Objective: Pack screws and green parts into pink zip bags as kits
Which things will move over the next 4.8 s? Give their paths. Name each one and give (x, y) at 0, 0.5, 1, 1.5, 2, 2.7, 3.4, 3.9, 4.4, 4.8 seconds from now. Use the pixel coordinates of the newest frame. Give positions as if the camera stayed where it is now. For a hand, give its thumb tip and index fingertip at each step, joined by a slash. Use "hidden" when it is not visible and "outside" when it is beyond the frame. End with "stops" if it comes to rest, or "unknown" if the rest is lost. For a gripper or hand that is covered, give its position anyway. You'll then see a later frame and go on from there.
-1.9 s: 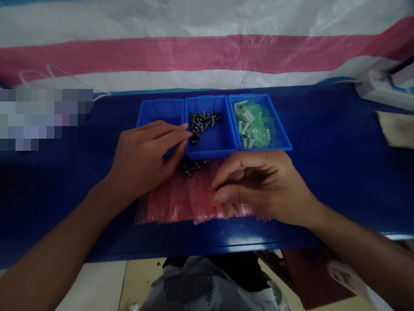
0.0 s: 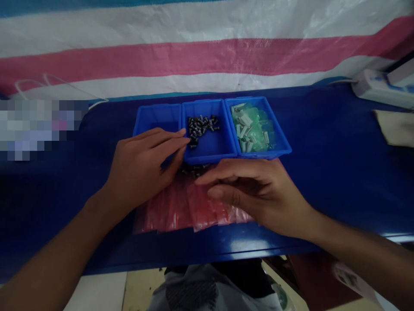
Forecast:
small black screw: hidden hidden hidden (209, 193) (214, 147) hidden hidden hidden hidden hidden
right hand: (203, 191)/(195, 188) (228, 151)/(213, 132) (207, 190)/(199, 199) (207, 208)/(217, 202) (229, 154)/(213, 147) (204, 190)/(189, 189) (211, 181)/(209, 191) (205, 193)/(240, 205) (231, 155)/(213, 143) (210, 186)/(202, 186)

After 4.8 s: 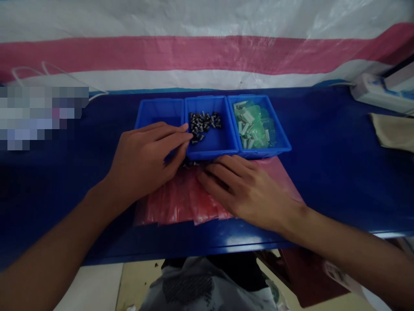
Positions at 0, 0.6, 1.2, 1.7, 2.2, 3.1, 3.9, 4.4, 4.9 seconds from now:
left hand: (185, 139)/(192, 139) (187, 139)/(192, 139) (187, 140)/(192, 138) (187, 140)/(191, 140) (187, 139)/(193, 137) (185, 140)/(194, 142) (180, 135)/(190, 133) (178, 131)/(186, 134) (178, 126)/(187, 129)
right hand: (210, 181)/(201, 181) (206, 185)/(202, 189) (250, 122)/(227, 131) (200, 190)/(191, 187) (202, 182)/(202, 185) (206, 193)/(201, 183) (205, 181)/(192, 178) (180, 181)/(179, 182) unknown

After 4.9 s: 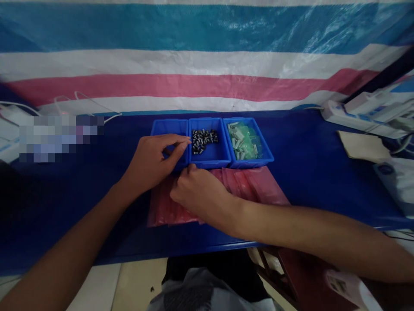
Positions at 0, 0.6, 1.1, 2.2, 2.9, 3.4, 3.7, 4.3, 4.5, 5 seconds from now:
small black screw: hidden hidden (223, 179) hidden (212, 148) hidden hidden hidden hidden hidden
left hand: (188, 142)/(194, 144) (199, 164)/(202, 150) (196, 162)/(200, 163) (199, 162)/(205, 163) (199, 156)/(206, 157) (198, 155)/(206, 158) (197, 155)/(204, 157) (199, 169)/(202, 156) (198, 169)/(202, 160) (236, 219)/(240, 206)

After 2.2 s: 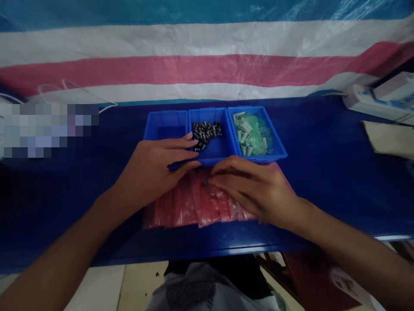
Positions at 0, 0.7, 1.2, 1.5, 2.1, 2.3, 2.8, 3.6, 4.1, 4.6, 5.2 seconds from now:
pink zip bag with parts: (274, 187) (274, 187) (274, 187) (274, 187) (274, 187) (274, 187) (268, 192) (224, 159) (216, 148) (212, 141) (127, 97)
small black screw: (205, 183) (205, 184) (207, 189) (208, 192) hidden hidden hidden hidden hidden hidden hidden
left hand: (198, 160)/(205, 159) (198, 152)/(207, 153) (197, 151)/(207, 154) (196, 151)/(204, 153) (198, 167)/(202, 152) (197, 167)/(202, 157) (240, 226)/(245, 211) (240, 211)/(236, 141) (197, 149)/(201, 146) (197, 146)/(207, 135) (152, 111)/(126, 140)
right hand: (217, 186)/(207, 189) (232, 139)/(219, 150) (212, 193)/(208, 195) (210, 191)/(206, 196) (238, 162)/(227, 153) (233, 159)/(225, 163) (261, 197)/(302, 201) (208, 185)/(226, 189) (235, 153)/(226, 154) (242, 151)/(228, 148) (171, 265)/(146, 219)

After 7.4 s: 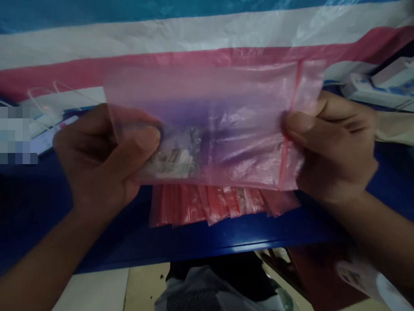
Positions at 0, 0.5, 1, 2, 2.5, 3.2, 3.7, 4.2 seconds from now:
pink zip bag with parts: (210, 125) (203, 134) (218, 184) (170, 128) (159, 117) (167, 141) (171, 148) (171, 148)
left hand: (185, 122)/(158, 126) (208, 158)/(180, 141) (187, 146)/(199, 143) (169, 149)/(183, 120) (142, 126)/(167, 123) (160, 148)/(162, 139) (194, 158)/(194, 136) (195, 162)/(199, 144)

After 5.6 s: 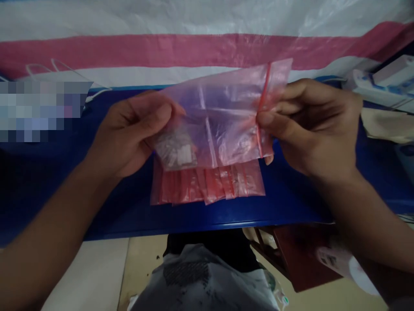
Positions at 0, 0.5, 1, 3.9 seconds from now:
pink zip bag with parts: (210, 121) (220, 122) (220, 95) hidden
left hand: (183, 113)/(185, 112) (148, 129)/(154, 135) (136, 105)/(105, 120) unknown
right hand: (251, 118)/(267, 107) (274, 123)/(266, 138) (286, 122)/(284, 130) (236, 147)/(217, 158)

